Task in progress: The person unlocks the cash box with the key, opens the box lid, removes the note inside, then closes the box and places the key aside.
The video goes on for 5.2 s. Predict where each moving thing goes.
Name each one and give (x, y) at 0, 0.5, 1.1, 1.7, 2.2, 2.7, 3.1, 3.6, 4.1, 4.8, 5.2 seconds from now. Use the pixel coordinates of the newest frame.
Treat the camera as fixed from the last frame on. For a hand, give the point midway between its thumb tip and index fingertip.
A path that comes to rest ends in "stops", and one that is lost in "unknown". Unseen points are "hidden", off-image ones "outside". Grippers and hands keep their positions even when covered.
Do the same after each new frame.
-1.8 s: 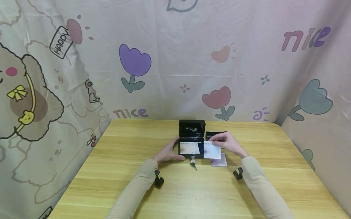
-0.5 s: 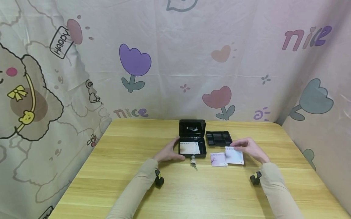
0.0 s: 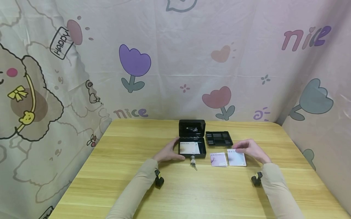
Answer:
right hand: (232, 151) (232, 152) (231, 151) (229, 146) (221, 145) (209, 145) (200, 143) (191, 143) (186, 144) (184, 145) (182, 145)

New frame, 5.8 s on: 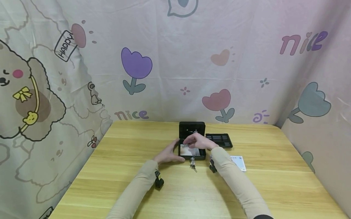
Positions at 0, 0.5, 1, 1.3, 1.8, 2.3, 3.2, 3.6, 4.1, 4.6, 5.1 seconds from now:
tan and white banknote: (189, 150) (189, 149) (188, 149) (189, 149) (189, 147) (190, 145) (199, 146) (205, 148) (216, 149) (227, 150) (237, 152)
right hand: (183, 147) (183, 144) (182, 143) (183, 144) (184, 142) (185, 139) (193, 140) (200, 141) (211, 143) (223, 143) (234, 146)

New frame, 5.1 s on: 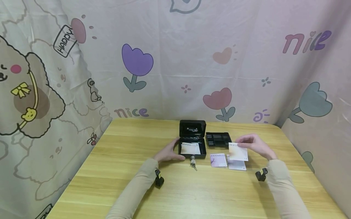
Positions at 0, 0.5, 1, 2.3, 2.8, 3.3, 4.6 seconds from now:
tan and white banknote: (238, 151) (248, 154) (252, 157) (254, 162) (255, 165) (255, 164) (258, 165)
right hand: (235, 145) (244, 148) (248, 151) (250, 159) (249, 160) (249, 160) (242, 149)

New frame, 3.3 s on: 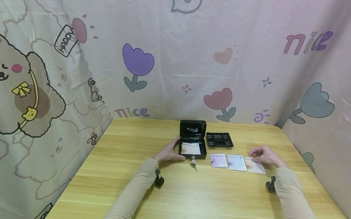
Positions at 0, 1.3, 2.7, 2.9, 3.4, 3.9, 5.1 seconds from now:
right hand: (249, 160) (242, 150) (209, 144) (205, 144) (197, 143) (193, 145) (187, 147)

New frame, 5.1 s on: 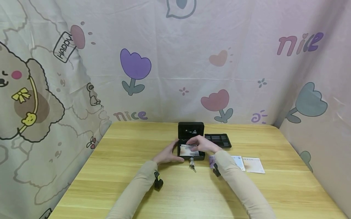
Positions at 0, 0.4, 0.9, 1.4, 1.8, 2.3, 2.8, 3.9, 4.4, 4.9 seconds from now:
tan and white banknote: (189, 150) (189, 151) (189, 151) (190, 150) (190, 149) (193, 147) (204, 146) (236, 146) (248, 147) (260, 151)
right hand: (185, 149) (184, 150) (183, 149) (184, 147) (185, 147) (189, 143) (199, 142) (235, 140) (246, 142) (257, 146)

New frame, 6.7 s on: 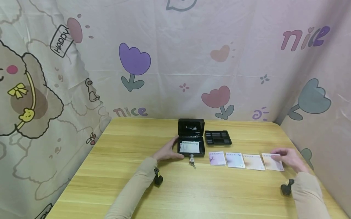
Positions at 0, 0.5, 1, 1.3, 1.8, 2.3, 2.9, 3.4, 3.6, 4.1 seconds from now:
right hand: (271, 157) (270, 156) (266, 151) (261, 148) (250, 144) (235, 141) (217, 141) (205, 143) (202, 143) (195, 143)

